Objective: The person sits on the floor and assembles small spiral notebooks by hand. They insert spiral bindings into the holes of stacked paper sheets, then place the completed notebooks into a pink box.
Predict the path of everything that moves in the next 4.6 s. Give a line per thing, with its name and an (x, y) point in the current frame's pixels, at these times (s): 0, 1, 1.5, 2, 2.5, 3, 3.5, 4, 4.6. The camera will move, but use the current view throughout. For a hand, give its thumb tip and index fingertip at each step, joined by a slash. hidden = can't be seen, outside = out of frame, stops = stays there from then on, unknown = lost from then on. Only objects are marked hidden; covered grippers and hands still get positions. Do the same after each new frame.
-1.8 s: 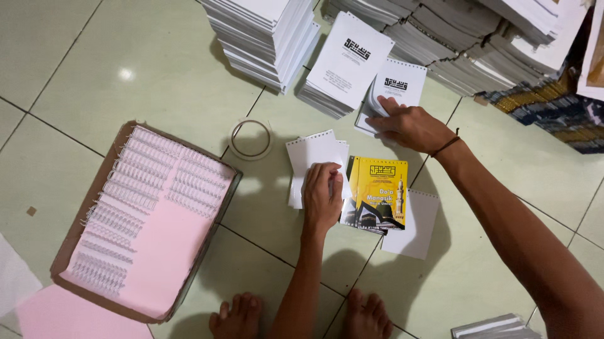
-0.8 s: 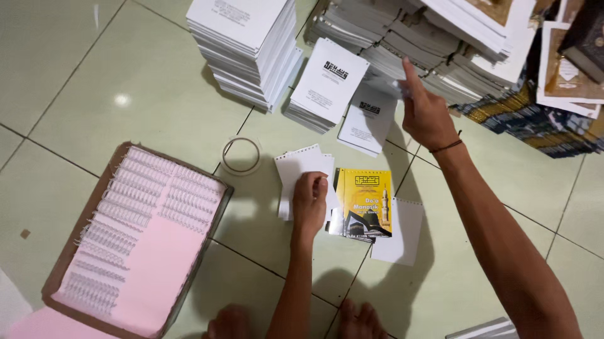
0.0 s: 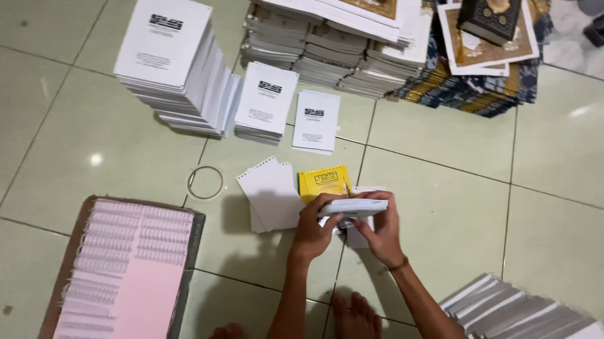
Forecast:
stack of white punched pages: (354, 206) (352, 211) (343, 217) (346, 207) (356, 221) (284, 232) (286, 237) stops
yellow printed cover: (326, 188) (326, 188) (326, 188) (326, 188) (326, 188) (326, 188) (327, 200) (350, 194) (350, 198)
left hand: (342, 215)/(342, 198) (356, 221)/(343, 193) (327, 217)/(319, 210) (333, 209)/(324, 205) (348, 238)/(341, 214) (288, 227)/(275, 214) (289, 231)/(279, 226) stops
right hand: (351, 219)/(369, 197) (344, 217)/(358, 209) (362, 217)/(380, 209) (352, 210)/(360, 203) (370, 223)/(365, 210) (340, 188)/(355, 178) (337, 205)/(353, 194) (357, 195)/(356, 206) (361, 200)/(367, 216)

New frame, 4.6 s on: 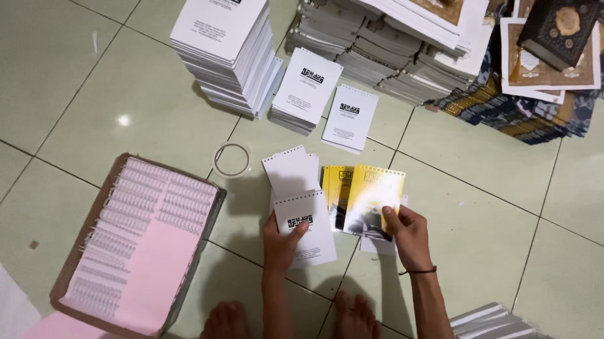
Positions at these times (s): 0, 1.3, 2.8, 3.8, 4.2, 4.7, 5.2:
stack of white punched pages: (305, 229) (263, 229) (325, 227) (422, 274) (413, 277) (408, 279) (405, 277)
yellow printed cover: (374, 202) (266, 237) (321, 210) hidden hidden hidden hidden
blank white back cover: (291, 174) (291, 174) (326, 238) (420, 277) (412, 280) (407, 281) (403, 282)
left hand: (308, 222)/(296, 216) (265, 217)/(250, 210) (324, 224)/(313, 204) (423, 265)/(419, 267) (392, 282)/(395, 263) (403, 279)/(400, 271) (388, 278)/(385, 267)
right hand: (384, 207)/(388, 224) (302, 190)/(320, 182) (319, 253)/(347, 224) (405, 270)/(424, 275) (407, 278)/(426, 282) (403, 281)/(415, 278) (405, 291)/(414, 283)

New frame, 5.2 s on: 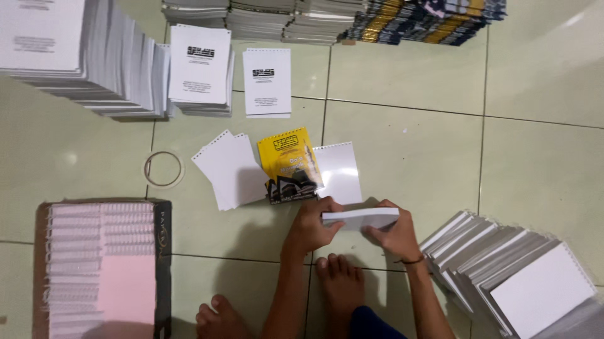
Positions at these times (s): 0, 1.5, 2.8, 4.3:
stack of white punched pages: (360, 218) (302, 195) (128, 329) (147, 249)
blank white back cover: (360, 222) (303, 197) (129, 328) (149, 248)
left hand: (341, 224)/(334, 216) (300, 190)/(272, 171) (114, 330)/(97, 329) (146, 250)/(109, 249)
right hand: (367, 229)/(373, 219) (305, 189)/(302, 173) (137, 252)/(132, 240) (258, 241)/(257, 234)

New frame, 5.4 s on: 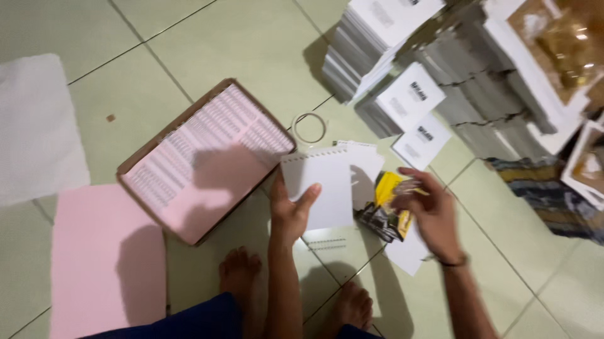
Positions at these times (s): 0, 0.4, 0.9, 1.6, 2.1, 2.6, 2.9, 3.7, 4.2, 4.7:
stack of white punched pages: (317, 190) (419, 210) (446, 226) (453, 233) (447, 243) (439, 246) (440, 247) (442, 247) (434, 243) (426, 232)
blank white back cover: (317, 190) (419, 210) (446, 226) (453, 233) (447, 243) (439, 246) (440, 247) (442, 247) (434, 243) (426, 232)
white spiral binding wire: (410, 188) (579, 217) (521, 208) (483, 191) (484, 204) (474, 209) (473, 209) (478, 209) (464, 205) (455, 197)
left hand: (320, 189)/(297, 165) (420, 204)/(414, 173) (454, 218)/(441, 182) (449, 225)/(450, 186) (441, 232)/(450, 201) (437, 242)/(446, 201) (438, 242)/(444, 198) (437, 241)/(446, 203) (431, 235)/(434, 203) (418, 229)/(423, 202)
right hand: (404, 202)/(401, 170) (577, 238)/(552, 167) (496, 219)/(535, 184) (466, 195)/(479, 181) (468, 202)/(471, 197) (461, 207)/(448, 207) (461, 207)/(448, 208) (449, 204)/(449, 206) (464, 212)/(457, 217) (470, 215)/(467, 224)

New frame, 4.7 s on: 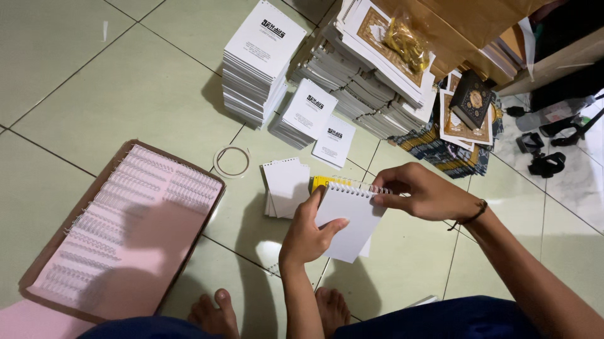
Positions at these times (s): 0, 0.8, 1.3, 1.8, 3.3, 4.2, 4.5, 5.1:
stack of white punched pages: (350, 222) (346, 220) (362, 213) (368, 214) (370, 222) (372, 225) stops
blank white back cover: (350, 222) (346, 220) (360, 219) (365, 221) hidden hidden hidden hidden
white spiral binding wire: (360, 186) (354, 190) (371, 201) (374, 201) (383, 226) (386, 231) stops
left hand: (344, 222)/(340, 198) (342, 216)/(335, 198) (349, 224)/(349, 206) (362, 214)/(366, 203) (369, 217)/(387, 210) (371, 219)/(387, 210) (364, 222)/(380, 214) (360, 224)/(381, 216)
right hand: (374, 197)/(375, 205) (381, 203)/(380, 200) (356, 212)/(355, 201) (359, 211)/(358, 204) (383, 226)/(386, 226) (386, 227)/(392, 225) (394, 231)/(390, 216) (401, 233)/(396, 217)

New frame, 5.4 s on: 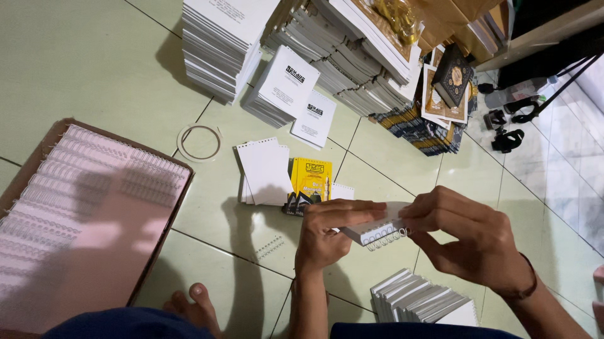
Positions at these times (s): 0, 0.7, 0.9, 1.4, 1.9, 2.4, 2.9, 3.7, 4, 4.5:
stack of white punched pages: (373, 223) (374, 226) (375, 227) (376, 230) (379, 230) (378, 229) (373, 234) (369, 204) (368, 215) (371, 224)
blank white back cover: hidden hidden hidden hidden hidden hidden hidden (368, 209) (369, 218) (371, 226)
white spiral binding wire: (386, 237) (393, 236) (388, 237) (391, 240) (390, 240) (391, 241) (384, 244) (367, 193) (355, 199) (348, 209)
left hand: (363, 218)/(382, 216) (341, 239)/(378, 216) (345, 231)/(378, 215) (336, 238)/(378, 220) (334, 233)/(377, 222) (341, 246)/(379, 223) (352, 256)/(373, 220) (368, 213)/(354, 195) (349, 214)/(342, 207) (366, 217)/(358, 211)
right hand: (403, 231)/(407, 229) (407, 237)/(408, 223) (410, 235)/(411, 222) (420, 236)/(420, 224) (420, 242)/(426, 227) (426, 235)/(442, 238) (402, 248)/(408, 247) (380, 221)/(365, 191) (379, 221)/(373, 212) (374, 227)/(382, 222)

